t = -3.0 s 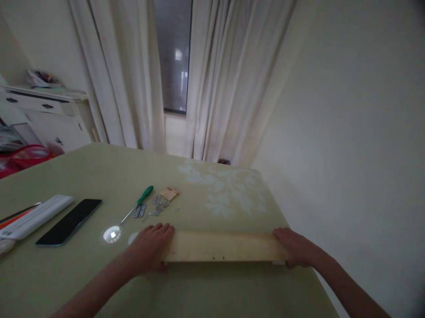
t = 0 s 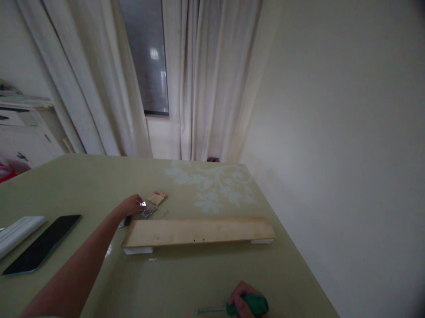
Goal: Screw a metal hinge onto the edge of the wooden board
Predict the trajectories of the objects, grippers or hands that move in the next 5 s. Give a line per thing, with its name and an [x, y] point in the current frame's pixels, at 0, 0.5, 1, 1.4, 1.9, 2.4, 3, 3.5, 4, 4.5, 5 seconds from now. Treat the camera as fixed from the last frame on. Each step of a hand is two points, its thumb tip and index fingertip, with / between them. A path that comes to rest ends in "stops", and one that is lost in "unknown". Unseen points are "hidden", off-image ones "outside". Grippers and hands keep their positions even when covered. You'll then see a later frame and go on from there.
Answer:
green-handled screwdriver: hidden [239, 255] [227, 221] [225, 232] [217, 238] [225, 240] [224, 240] [215, 250] [212, 247] [213, 240] [213, 233]
small metal hinge: [142, 204] [174, 213] [199, 236] [200, 242] [196, 251] [199, 254] [203, 248] [201, 245] [199, 245] [198, 243] [198, 241]
left hand: [150, 199]/[144, 202] [171, 207]/[171, 207] [195, 235]/[198, 232] [183, 257]/[196, 247] [194, 256]/[196, 247] [199, 253]/[198, 250] [196, 247]/[197, 246] [191, 254]/[200, 249] [190, 251]/[196, 248] [193, 245]/[194, 240] [190, 241]/[194, 234]

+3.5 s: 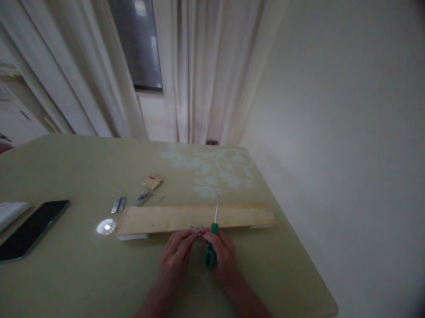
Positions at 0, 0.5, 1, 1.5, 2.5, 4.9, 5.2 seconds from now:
green-handled screwdriver: [214, 232] [210, 230] [211, 227] [212, 228] [200, 197] [196, 209] [198, 208]
left hand: [190, 240]/[198, 235] [188, 236]/[195, 233] [191, 231]/[192, 226] [189, 226]/[192, 219] [185, 232]/[192, 229] [99, 199]/[84, 199] [190, 229]/[191, 221]
right hand: [205, 243]/[198, 237] [202, 240]/[195, 234] [198, 236]/[197, 231] [199, 236]/[201, 226] [184, 197]/[194, 184] [189, 214]/[189, 202] [191, 214]/[190, 202]

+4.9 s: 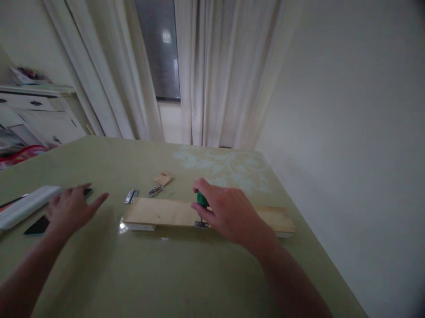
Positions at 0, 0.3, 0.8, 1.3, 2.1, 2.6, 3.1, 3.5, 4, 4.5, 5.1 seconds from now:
green-handled screwdriver: [202, 202] [204, 201] [202, 203] [204, 203] [210, 205] [208, 206] [204, 208] [204, 205] [209, 204] [209, 202] [211, 200]
small metal screw: hidden hidden hidden hidden hidden hidden hidden hidden [193, 212] [199, 223] [201, 221]
left hand: [115, 188]/[103, 187] [196, 228]/[197, 219] [198, 223]/[196, 225] [198, 226]/[196, 225] [181, 197]/[181, 197] [175, 194]/[172, 193] unknown
right hand: [195, 206]/[196, 194] [196, 206]/[196, 194] [197, 205]/[193, 197] [201, 205]/[195, 197] [202, 206]/[204, 203] [200, 208]/[197, 203] [197, 209]/[191, 200] [196, 208]/[193, 202] [201, 206]/[202, 200] [204, 205]/[203, 198] [209, 200]/[203, 189]

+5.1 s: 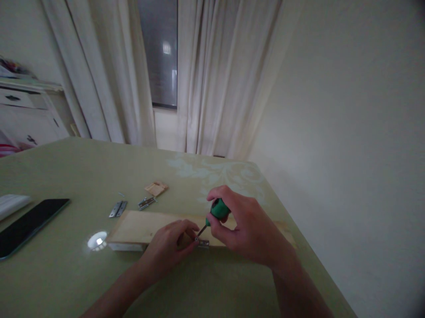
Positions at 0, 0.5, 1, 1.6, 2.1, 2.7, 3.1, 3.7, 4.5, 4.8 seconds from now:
green-handled screwdriver: [214, 216] [209, 219] [201, 223] [201, 221] [197, 222] [203, 219] [198, 220] [199, 223] [203, 226] [207, 224]
right hand: [211, 216]/[206, 203] [208, 223]/[200, 210] [201, 219]/[185, 200] [200, 215]/[183, 193] [196, 222]/[178, 202] [193, 220]/[180, 196] [197, 220]/[183, 196] [196, 215]/[183, 192] [198, 219]/[183, 200] [193, 219]/[182, 198]

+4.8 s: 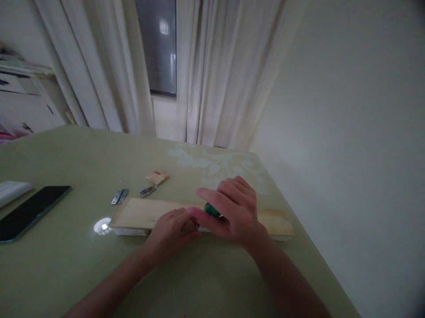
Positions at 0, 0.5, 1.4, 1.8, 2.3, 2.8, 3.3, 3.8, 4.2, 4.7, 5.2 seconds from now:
green-handled screwdriver: [210, 211] [209, 209] [202, 209] [203, 204] [207, 209] [203, 207] [203, 204] [201, 208] [206, 212] [210, 204] [207, 205]
right hand: [195, 207]/[184, 185] [197, 206]/[187, 190] [202, 205]/[184, 188] [199, 202]/[183, 180] [198, 203]/[181, 182] [197, 206]/[184, 194] [200, 203]/[191, 187] [200, 206]/[184, 185] [191, 217]/[183, 192] [201, 206]/[198, 189] [197, 201]/[186, 187]

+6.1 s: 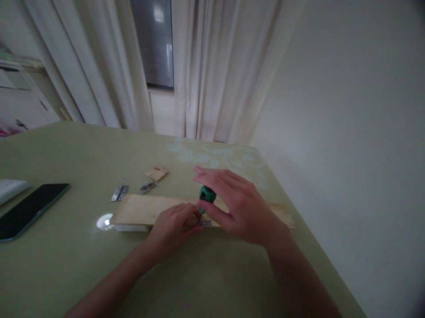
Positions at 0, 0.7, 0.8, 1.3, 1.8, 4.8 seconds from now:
green-handled screwdriver: [205, 199] [206, 202] [209, 202] [233, 189] [232, 199] [242, 186]
left hand: [194, 223]/[195, 220] [195, 227]/[201, 216] [195, 226]/[202, 215] [177, 190]/[179, 193] [155, 184]/[160, 187] [211, 215]/[213, 217]
right hand: [198, 203]/[193, 183] [205, 207]/[195, 192] [203, 210]/[202, 191] [227, 191]/[229, 170] [226, 207]/[231, 179] [238, 182]/[244, 163]

